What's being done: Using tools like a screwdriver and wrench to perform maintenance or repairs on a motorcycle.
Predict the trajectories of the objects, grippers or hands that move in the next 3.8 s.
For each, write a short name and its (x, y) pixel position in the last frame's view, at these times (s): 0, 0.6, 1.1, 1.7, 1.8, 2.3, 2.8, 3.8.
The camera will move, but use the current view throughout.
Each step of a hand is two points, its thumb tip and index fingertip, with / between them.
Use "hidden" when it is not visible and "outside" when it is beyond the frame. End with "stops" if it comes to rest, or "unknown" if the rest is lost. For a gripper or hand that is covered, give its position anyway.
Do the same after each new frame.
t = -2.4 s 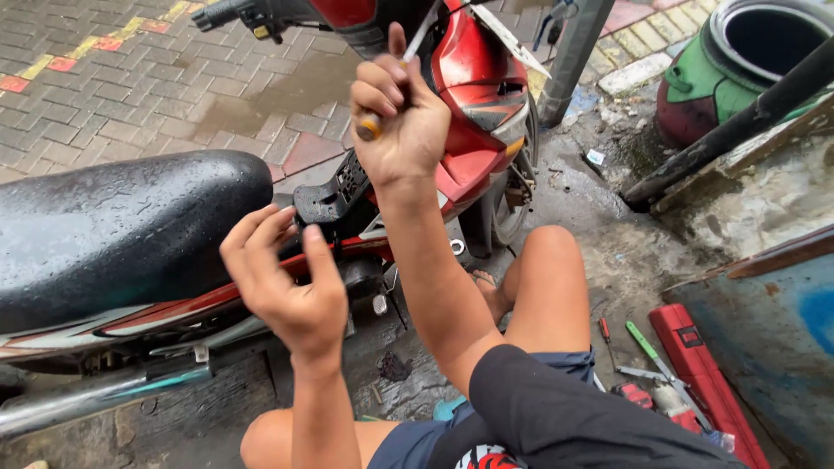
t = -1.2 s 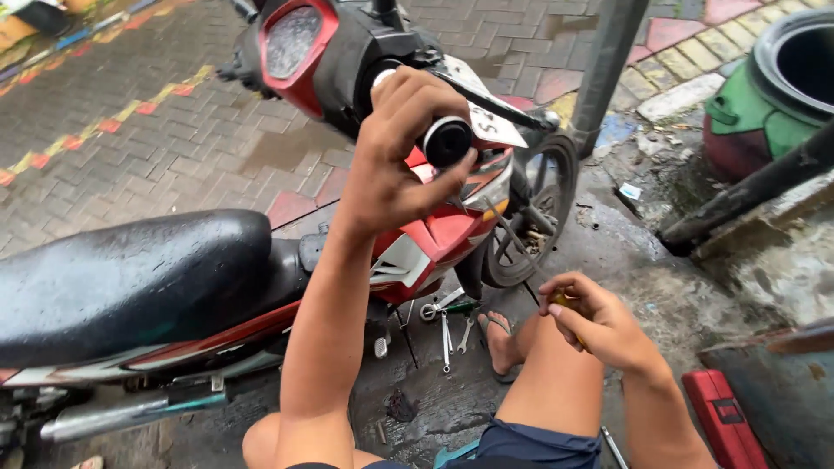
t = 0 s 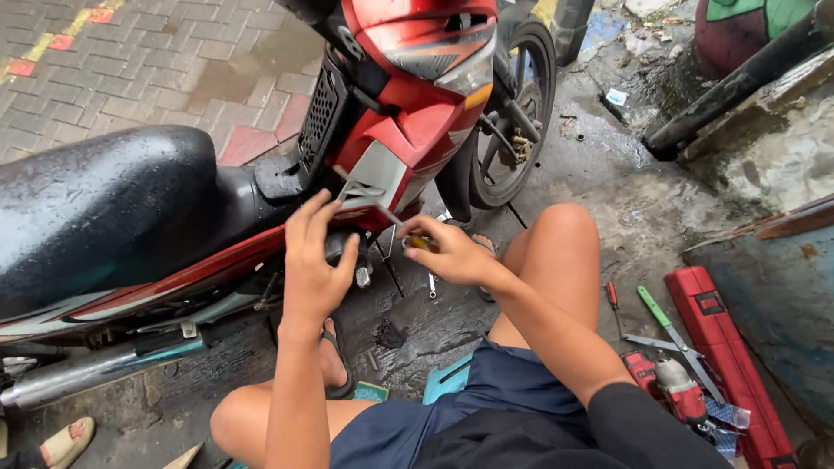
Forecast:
yellow-handled screwdriver: (403, 228) (363, 245) (360, 243) (390, 203) (388, 215) (336, 247) (331, 238) (364, 233)
left hand: (353, 236)/(339, 201) (485, 298)/(484, 266) (579, 426)/(585, 388) (308, 315)/(307, 309) (314, 316)/(309, 307) (307, 280)/(329, 279) (318, 277)/(329, 267) (335, 275)/(341, 271)
right hand: (406, 251)/(399, 234) (389, 267)/(379, 261) (383, 264)/(372, 259) (400, 234)/(394, 220) (395, 238)/(390, 223) (330, 265)/(326, 245) (321, 262)/(318, 235) (367, 245)/(370, 239)

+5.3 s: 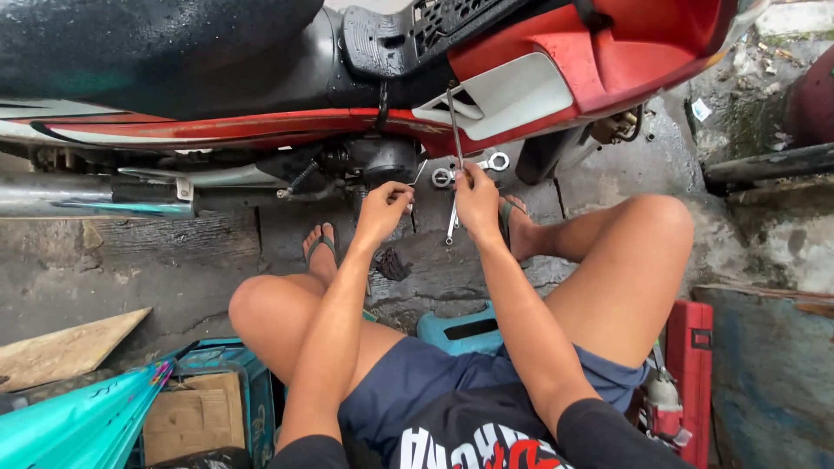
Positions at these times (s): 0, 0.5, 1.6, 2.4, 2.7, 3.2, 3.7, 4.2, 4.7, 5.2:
left hand: (407, 201)/(413, 198) (404, 200)/(409, 196) (396, 203)/(401, 198) (399, 202)/(404, 197) (399, 204)/(403, 198) (397, 203)/(402, 197) (400, 206)/(405, 201) (401, 219)/(404, 213) (393, 242)/(394, 233) (468, 215)/(441, 203)
right hand: (461, 176)/(463, 169) (459, 180)/(461, 171) (462, 172)/(460, 164) (461, 177)/(459, 167) (462, 176)/(463, 166) (454, 175)/(449, 162) (459, 158)/(451, 146) (448, 161)/(461, 147) (461, 170)/(445, 161) (450, 167)/(441, 156)

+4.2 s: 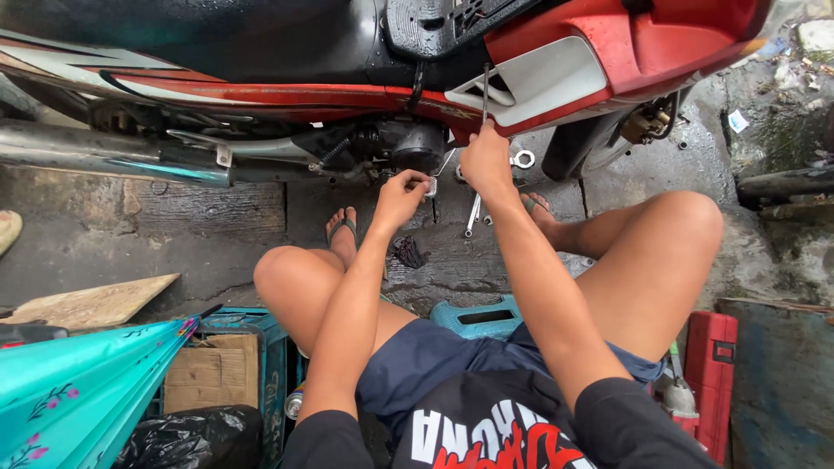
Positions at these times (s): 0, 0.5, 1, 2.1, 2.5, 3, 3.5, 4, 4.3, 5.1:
left hand: (425, 185)/(429, 181) (416, 206)/(418, 198) (493, 179)/(467, 168) (481, 171)/(467, 174) (483, 177)/(469, 175) (486, 181)/(469, 178) (485, 177)/(469, 172) (483, 182)/(471, 177) (482, 179)/(469, 176) (486, 188)/(476, 177)
right hand: (476, 132)/(490, 121) (489, 142)/(473, 133) (477, 138)/(469, 127) (474, 157)/(466, 149) (473, 158)/(465, 149) (475, 161)/(467, 151) (483, 166)/(471, 156) (478, 167)/(467, 157) (478, 166)/(469, 158) (480, 166)/(471, 162)

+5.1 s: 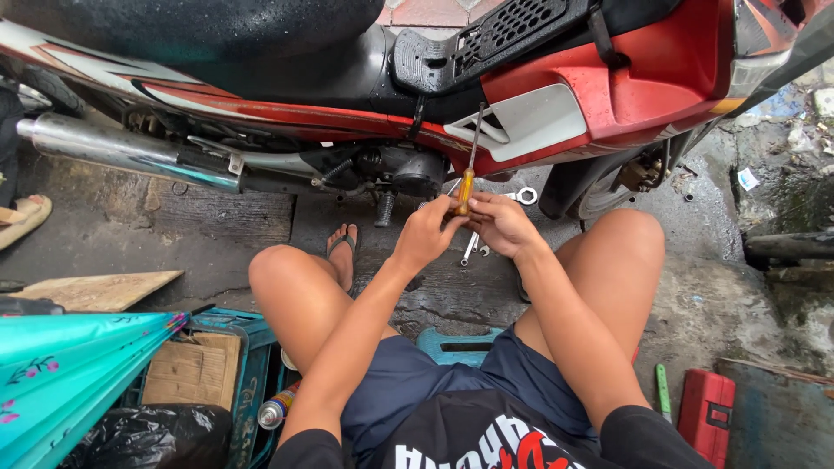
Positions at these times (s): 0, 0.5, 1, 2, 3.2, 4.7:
left hand: (468, 219)/(459, 208) (474, 216)/(463, 204) (480, 215)/(465, 206) (473, 214)/(463, 202) (471, 215)/(462, 203) (358, 192)/(334, 208)

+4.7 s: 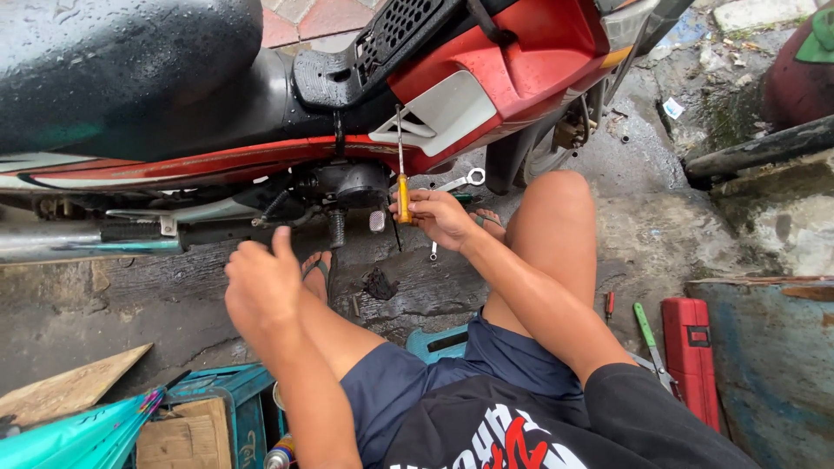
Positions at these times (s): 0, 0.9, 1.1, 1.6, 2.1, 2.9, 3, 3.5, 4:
left hand: (290, 228)/(272, 250) (374, 233)/(355, 235) (382, 236)/(378, 217) (409, 236)/(397, 227) (397, 227)/(386, 221) (399, 223)/(391, 218) stops

